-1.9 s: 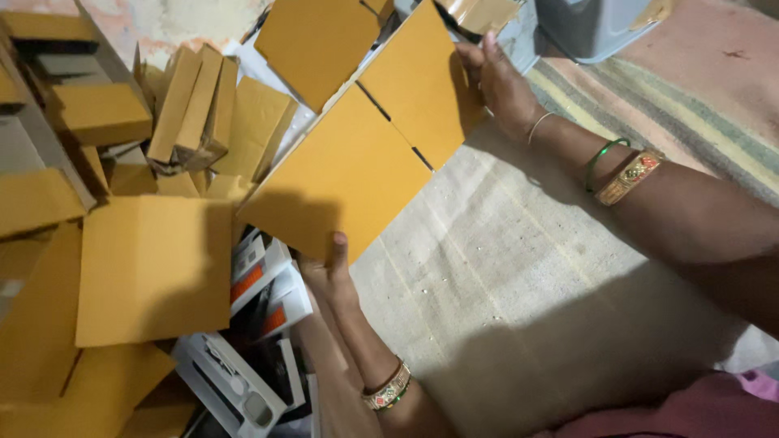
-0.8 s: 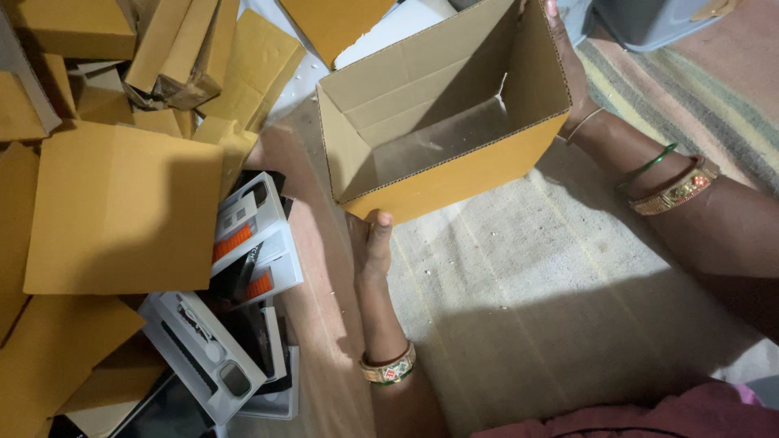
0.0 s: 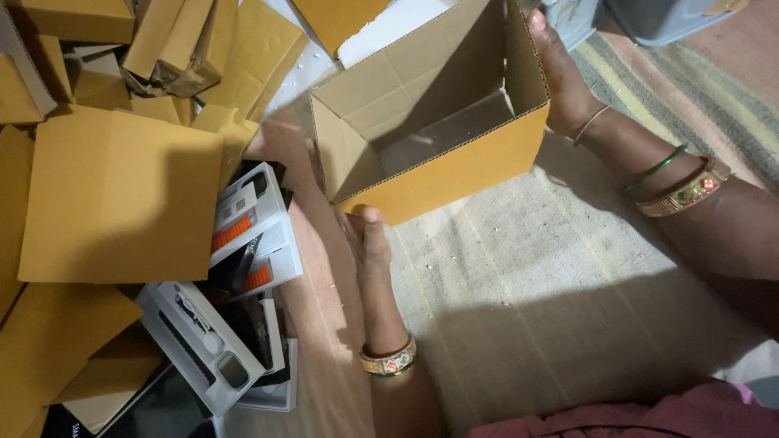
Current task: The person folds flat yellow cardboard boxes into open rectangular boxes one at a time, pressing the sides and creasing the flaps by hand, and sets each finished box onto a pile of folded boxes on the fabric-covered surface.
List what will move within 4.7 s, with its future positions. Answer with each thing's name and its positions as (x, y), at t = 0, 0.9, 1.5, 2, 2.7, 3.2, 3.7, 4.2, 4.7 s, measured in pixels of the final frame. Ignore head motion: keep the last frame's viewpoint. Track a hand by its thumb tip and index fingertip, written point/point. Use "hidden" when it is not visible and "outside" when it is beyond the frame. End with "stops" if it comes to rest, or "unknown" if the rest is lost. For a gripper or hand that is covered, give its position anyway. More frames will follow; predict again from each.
yellow cardboard box: (432, 119) (449, 121) (448, 124) (449, 128) (451, 128) (449, 128) (451, 129) (456, 136) (459, 135)
left hand: (369, 218)/(330, 165) (399, 217)/(334, 145) (418, 198)/(397, 149) (408, 198)/(402, 157) (400, 188)/(401, 161) (390, 168)/(359, 143) (386, 163)/(333, 138) (387, 176)/(336, 132) (368, 168)/(372, 145)
right hand: (543, 20)/(500, 34) (519, 32)/outside (478, 101)/(480, 17) (479, 109)/(475, 30) (480, 108)/(471, 29) (485, 102)/(472, 23) (496, 81)/(480, 2) (522, 86)/(518, 58) (522, 92)/(510, 80)

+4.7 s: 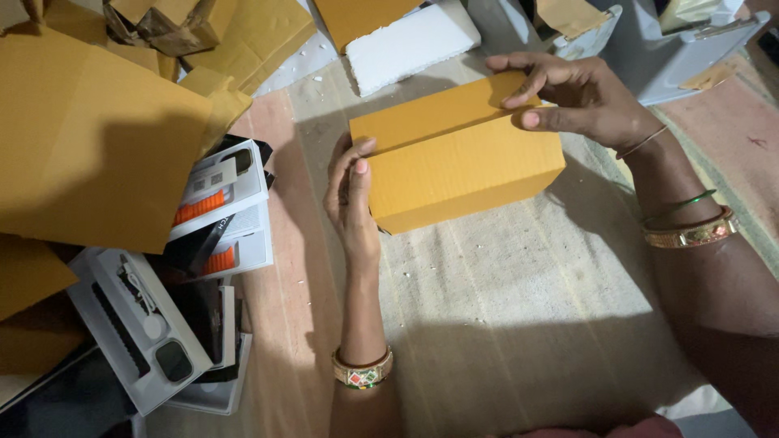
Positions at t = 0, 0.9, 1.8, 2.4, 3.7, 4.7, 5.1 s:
yellow cardboard box: (456, 151) (442, 146) (445, 140) stops
left hand: (361, 165)/(368, 144) (371, 155)/(368, 139) (441, 165)/(429, 111) (451, 160)/(430, 114) (429, 152)/(366, 152) (450, 159)/(401, 114) (447, 159)/(395, 118)
right hand: (522, 122)/(513, 108) (463, 154)/(464, 100) (454, 180)/(452, 129) (465, 169)/(496, 102) (494, 155)/(517, 113) (485, 144)/(500, 86) (483, 144)/(495, 82)

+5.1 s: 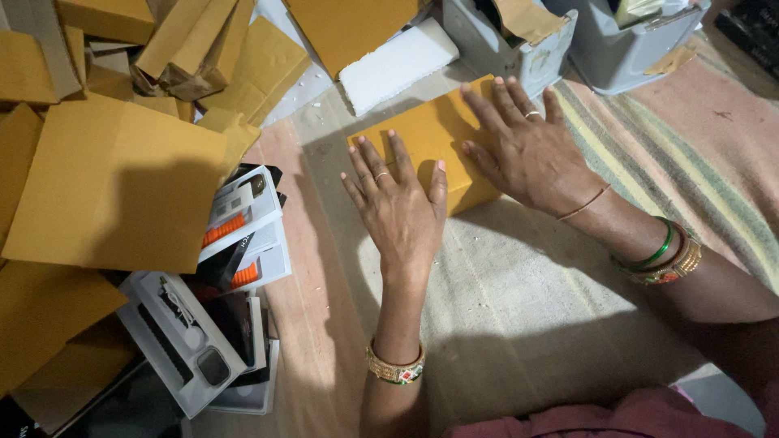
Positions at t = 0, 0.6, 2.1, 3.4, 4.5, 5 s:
yellow cardboard box: (436, 146) (434, 146) (438, 150) (440, 162) stops
left hand: (439, 164)/(388, 133) (446, 166)/(430, 142) (460, 128)/(401, 98) (411, 165)/(363, 139) (399, 162)/(357, 138) (387, 170)/(343, 145)
right hand: (470, 147)/(474, 90) (450, 167)/(441, 133) (470, 134)/(473, 80) (432, 155)/(470, 72) (454, 133)/(475, 74) (474, 125)/(478, 63)

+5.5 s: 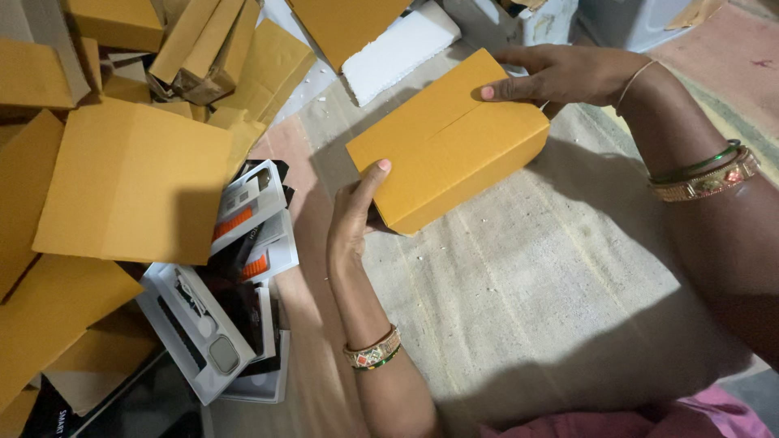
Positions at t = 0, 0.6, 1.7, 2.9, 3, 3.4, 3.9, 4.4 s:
yellow cardboard box: (447, 140) (438, 101) (449, 152) (459, 162) (459, 161) (458, 162) (454, 161) (444, 146)
left hand: (383, 164)/(391, 174) (435, 193)/(408, 165) (416, 213)/(424, 206) (414, 206)/(401, 214) (415, 207)/(402, 214) (409, 203)/(399, 219) (410, 208)/(372, 190) (406, 208)/(378, 182)
right hand: (484, 98)/(498, 54) (552, 11)/(485, 10) (514, 103)/(503, 104) (503, 120)/(479, 90) (504, 121)/(482, 95) (482, 99)/(487, 92) (469, 110)/(506, 100) (477, 92)/(464, 87)

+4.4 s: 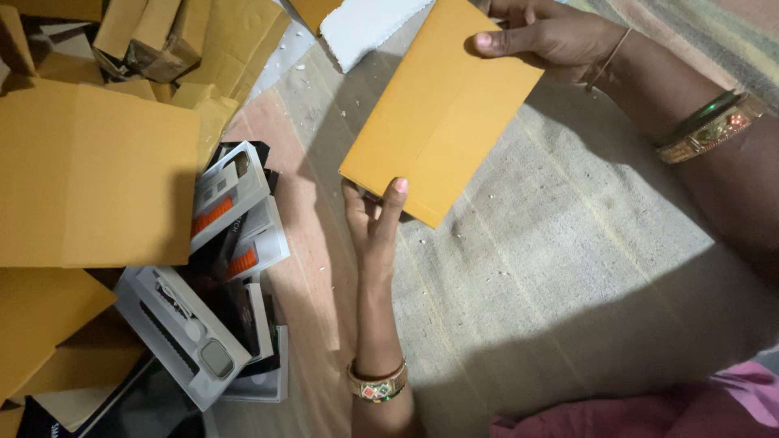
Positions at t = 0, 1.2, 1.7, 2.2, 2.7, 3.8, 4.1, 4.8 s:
yellow cardboard box: (441, 112) (427, 122) (432, 97) (422, 94) (421, 98) (434, 101) stops
left hand: (402, 185)/(369, 158) (378, 184)/(341, 159) (445, 162)/(344, 126) (519, 95)/outside (514, 100)/(439, 0) (386, 132)/(324, 121) (383, 131)/(333, 109) (381, 138)/(342, 113)
right hand: (476, 45)/(460, 41) (454, 41)/(440, 41) (453, 24)/(435, 27) (464, 10)/(438, 1) (462, 12)/(446, 21) (473, 13)/(470, 26) (475, 19)/(471, 34) (386, 135)/(352, 90)

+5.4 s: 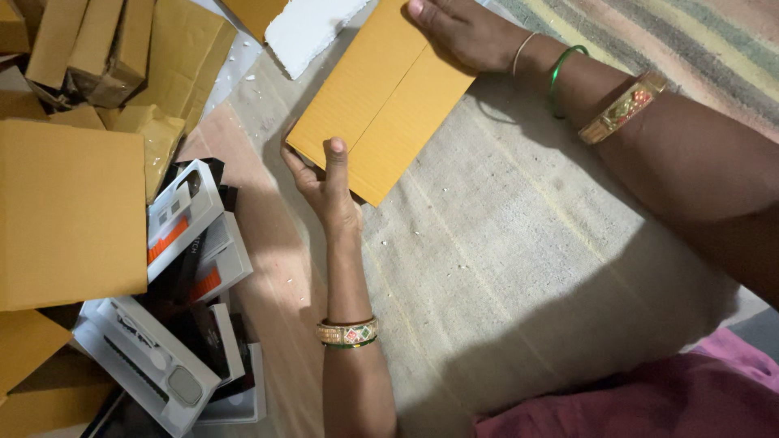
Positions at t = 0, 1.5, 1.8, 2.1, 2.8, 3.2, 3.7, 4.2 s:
yellow cardboard box: (381, 100) (388, 99) (390, 87) (399, 80) (393, 83) (394, 85) (389, 90) (379, 96)
left hand: (337, 143)/(298, 123) (484, 63)/outside (464, 96)/(356, 21) (445, 128)/(314, 74) (361, 113)/(301, 122) (352, 116)/(320, 111) (349, 117)/(307, 114) (348, 116)/(316, 107)
right hand: (408, 6)/(402, 21) outside outside/(420, 6) outside/(432, 11) outside outside (372, 103)/(346, 46) (374, 88)/(355, 18)

